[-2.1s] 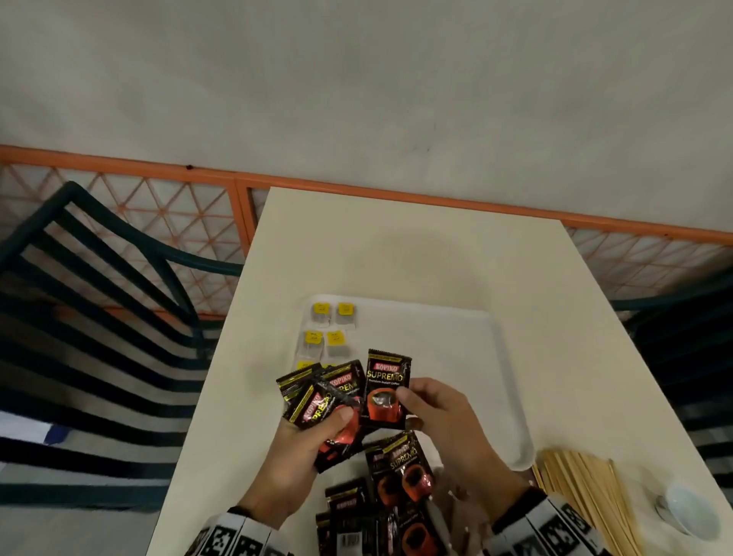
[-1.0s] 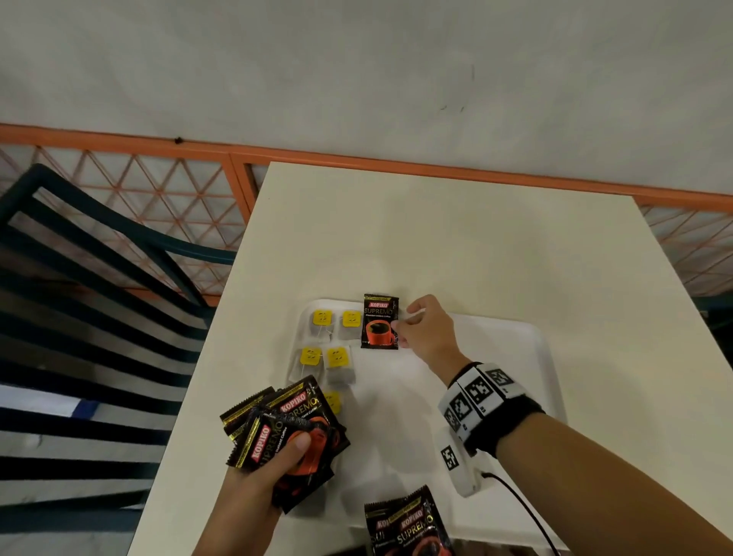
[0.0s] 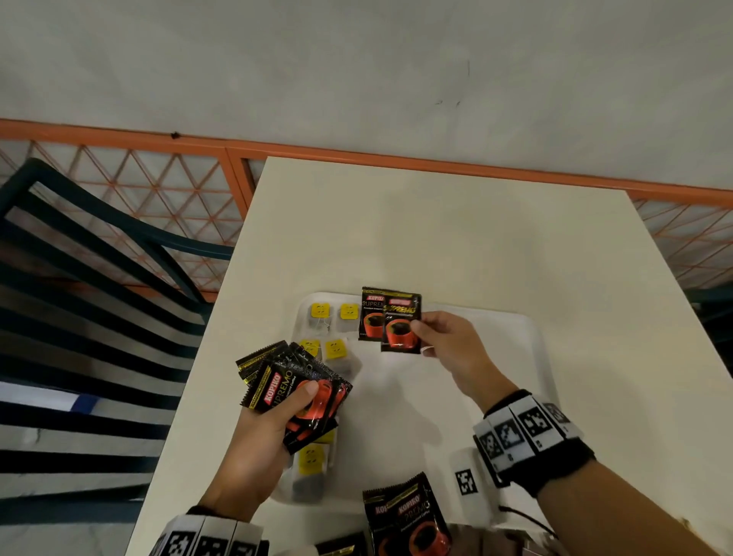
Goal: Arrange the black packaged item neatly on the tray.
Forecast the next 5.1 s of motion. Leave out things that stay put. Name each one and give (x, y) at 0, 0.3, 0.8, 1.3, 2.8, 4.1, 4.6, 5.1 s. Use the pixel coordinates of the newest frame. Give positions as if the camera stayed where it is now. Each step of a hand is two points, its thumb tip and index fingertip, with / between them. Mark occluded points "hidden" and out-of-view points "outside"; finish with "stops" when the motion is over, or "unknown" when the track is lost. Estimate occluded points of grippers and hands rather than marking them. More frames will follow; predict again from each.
black coffee sachet: (401, 322) (417, 315) (414, 319) (417, 312) stops
black coffee sachet: hidden hidden hidden (352, 391) (373, 335) stops
black coffee sachet: hidden hidden hidden hidden hidden (342, 366) (417, 332) (411, 337)
bunch of black coffee sachets: (295, 393) (297, 397) (310, 391) (313, 389) (281, 393) (312, 395) stops
left hand: (315, 390)/(305, 369) (323, 393)/(308, 370) (334, 405)/(321, 358) (347, 383)/(338, 359) (298, 378)/(292, 360) (332, 380)/(331, 356) (324, 383)/(320, 363) (327, 382)/(324, 363)
right hand: (411, 323)/(412, 323) (424, 314)/(428, 312) (426, 312)/(440, 304) (348, 376)/(351, 368) (391, 337)/(400, 331) (360, 370)/(360, 363) (427, 339)/(433, 336) (425, 341)/(432, 340)

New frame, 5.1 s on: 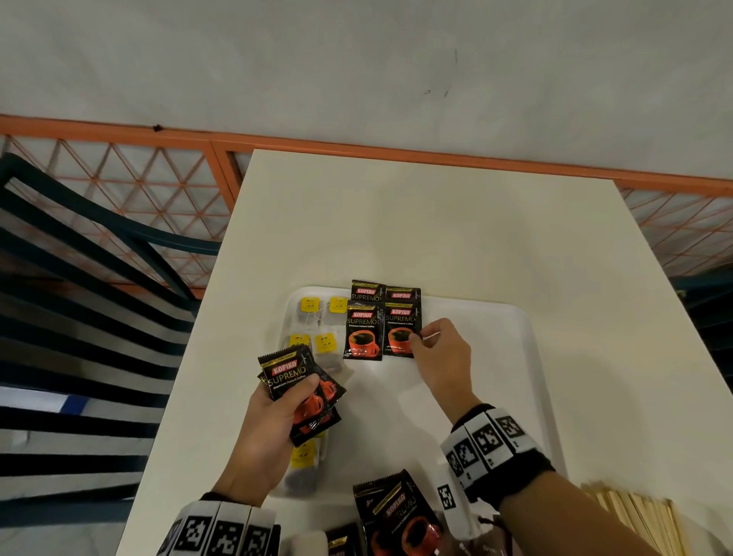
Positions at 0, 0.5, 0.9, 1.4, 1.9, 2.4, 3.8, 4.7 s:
black coffee sachet: hidden hidden (344, 372) (340, 363) (383, 339) (360, 347) (358, 335) (358, 335)
black coffee sachet: hidden hidden hidden hidden (307, 374) (295, 368) (407, 347) (398, 328)
black coffee sachet: hidden hidden hidden hidden hidden hidden (323, 384) (352, 379)
black coffee sachet: hidden hidden hidden hidden hidden hidden (289, 373) (311, 376)
bunch of black coffee sachets: (300, 391) (307, 388) (320, 388) (326, 409) (303, 409) (291, 405) hidden hidden
left hand: (316, 376)/(313, 357) (322, 372)/(319, 353) (336, 365)/(343, 354) (324, 368)/(343, 358) (287, 367)/(304, 357) (276, 359)/(293, 351) (320, 380)/(321, 354) (346, 375)/(339, 349)
right hand: (415, 333)/(422, 332) (407, 332)/(413, 333) (331, 388)/(345, 362) (345, 381)/(357, 346) (384, 353)/(384, 337) (367, 351)/(383, 337) (417, 350)/(423, 346) (360, 369)/(360, 366)

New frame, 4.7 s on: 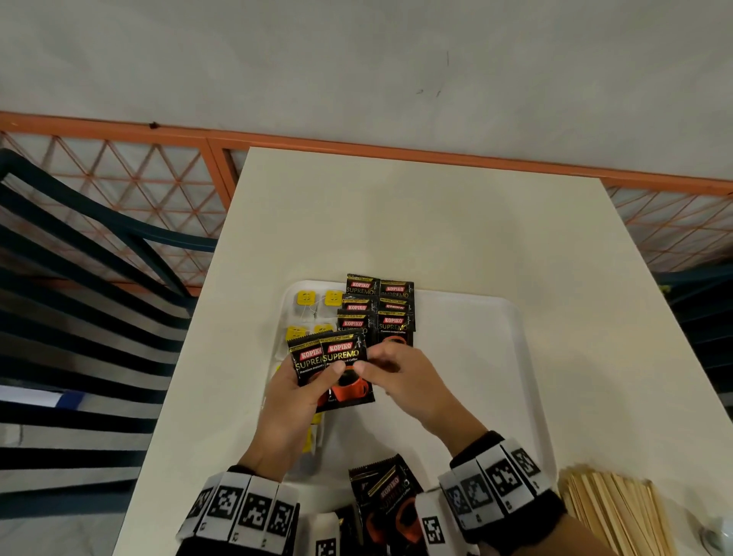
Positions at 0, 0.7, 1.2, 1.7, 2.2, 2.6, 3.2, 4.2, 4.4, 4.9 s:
black coffee sachet: (348, 368) (352, 360) (355, 359) (353, 351) stops
black coffee sachet: (308, 365) (292, 383) (320, 377) (394, 352) (393, 352) (393, 342) stops
pile of black coffee sachets: (381, 511) (381, 511) (381, 511) (381, 511) (381, 511) (381, 511) (369, 505) (327, 476) (308, 459) (333, 456)
left hand: (342, 363)/(335, 339) (295, 383)/(301, 364) (323, 379)/(319, 350) (350, 409)/(354, 391) (380, 478)/(387, 446) (341, 497)/(338, 468) outside/(327, 519) (312, 539)/(315, 484) (285, 512)/(282, 490) (311, 498)/(323, 467)
right hand: (356, 357)/(356, 356) (359, 354)/(373, 350) (363, 338)/(370, 349) (401, 349)/(406, 344) (404, 347)/(418, 344) (410, 494)/(416, 463) (364, 512)/(386, 455) outside outside (344, 501)/(365, 461)

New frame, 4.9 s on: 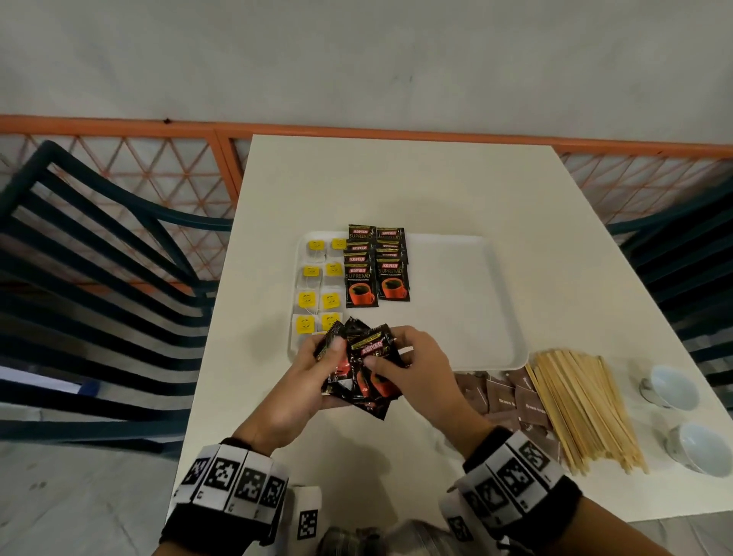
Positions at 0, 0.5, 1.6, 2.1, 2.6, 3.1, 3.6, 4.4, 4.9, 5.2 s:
black coffee sachet: (379, 362) (439, 358) (366, 281) (368, 274) (372, 255) stops
black coffee sachet: hidden (392, 354) (320, 320) (343, 300) (370, 296) (408, 288) (401, 282) (402, 257) stops
black coffee sachet: hidden hidden hidden hidden (326, 308) (332, 305) (331, 308) (344, 306) (367, 309) (358, 308)
black coffee sachet: hidden hidden hidden hidden hidden (346, 344) (345, 348) (358, 350) (333, 354) (331, 358)
pile of black coffee sachets: (349, 369) (338, 360) (291, 362) (314, 344) (327, 343) (308, 341) (305, 343) (319, 343) (288, 344) (285, 349)
left hand: (344, 341)/(349, 333) (353, 354)/(346, 329) (295, 344)/(286, 326) (318, 327)/(309, 308) (336, 326)/(323, 304) (325, 326)/(312, 303) (325, 329)/(309, 307) (341, 327)/(327, 306) (313, 334)/(298, 315) (312, 340)/(296, 320)
right hand: (367, 355)/(379, 333) (415, 345)/(413, 343) (375, 298)/(385, 282) (372, 287)/(376, 290) (367, 318)/(367, 304) (409, 300)/(404, 294) (406, 295)/(409, 290) (356, 306)/(362, 297) (375, 295)/(372, 276) (360, 299)/(359, 269)

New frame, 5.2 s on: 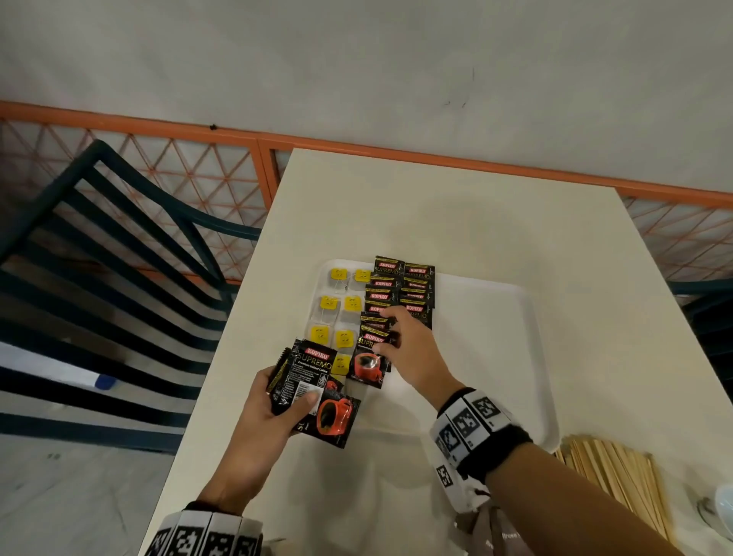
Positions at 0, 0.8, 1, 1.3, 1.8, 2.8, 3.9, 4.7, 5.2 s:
black coffee sachet: (307, 376) (351, 370) (365, 371) (392, 355) (418, 365) (379, 388) (411, 347) stops
black coffee sachet: hidden hidden hidden (345, 373) (343, 378) (344, 391) (347, 375) (379, 391) (377, 388)
black coffee sachet: (331, 416) (370, 420) (376, 423) (376, 419) (372, 406) (374, 434) (374, 409) (415, 393) (413, 389)
pile of black coffee sachets: (290, 384) (334, 379) (340, 381) hidden hidden hidden hidden hidden hidden
left hand: (313, 392)/(300, 367) (357, 389)/(344, 360) (359, 387)/(351, 362) (357, 385)/(351, 362) (347, 376)/(332, 341) (366, 394)/(369, 381) (350, 392)/(353, 366) (368, 376)/(359, 366) (368, 373)/(362, 353)
right hand: (375, 346)/(379, 312) (358, 364)/(363, 347) (378, 364)/(390, 358) (413, 347)/(409, 344) (444, 349)/(439, 360) (399, 387)/(399, 384) (380, 386)/(382, 382) (425, 397)/(428, 399) (420, 399)/(433, 389)

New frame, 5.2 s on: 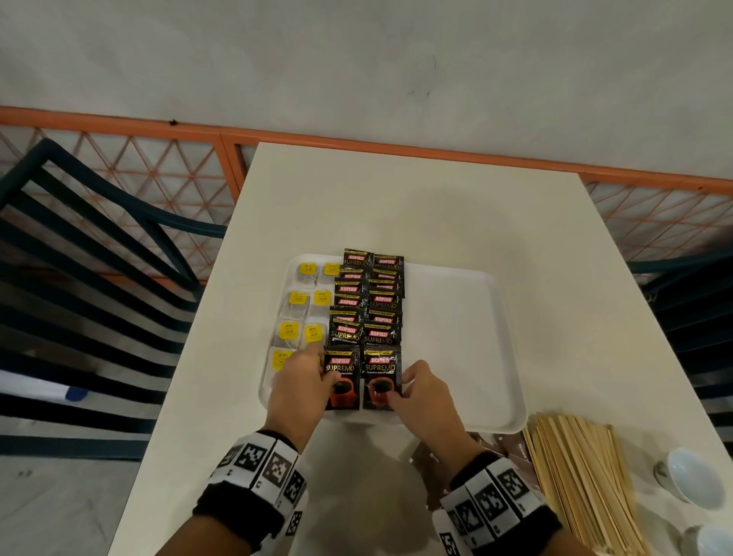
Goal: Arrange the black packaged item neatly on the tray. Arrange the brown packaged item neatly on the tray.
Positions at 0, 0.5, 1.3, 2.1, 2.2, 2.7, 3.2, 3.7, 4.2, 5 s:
black coffee sachet: (341, 379) (345, 390) (358, 411) stops
bunch of brown sugar packets: (435, 470) (435, 470) (507, 512) (443, 502) (458, 484) (441, 447) (449, 439) (448, 433) (454, 437) (441, 466)
left hand: (337, 365)/(331, 346) (335, 373)/(327, 355) (476, 495)/(448, 431) (421, 422)/(419, 448) (407, 400)/(416, 419) (404, 363)/(442, 395) (404, 366)/(447, 383) (383, 337)/(430, 358) (394, 354)/(433, 372) (407, 372)/(438, 387)
right hand: (390, 388)/(403, 378) (397, 390)/(411, 379) (438, 549)/(480, 466) (413, 481)/(422, 437) (431, 460)/(431, 426) (398, 420)/(404, 389) (403, 411)/(414, 358) (403, 408)/(413, 353) (400, 410)/(425, 350) (424, 370)/(422, 371)

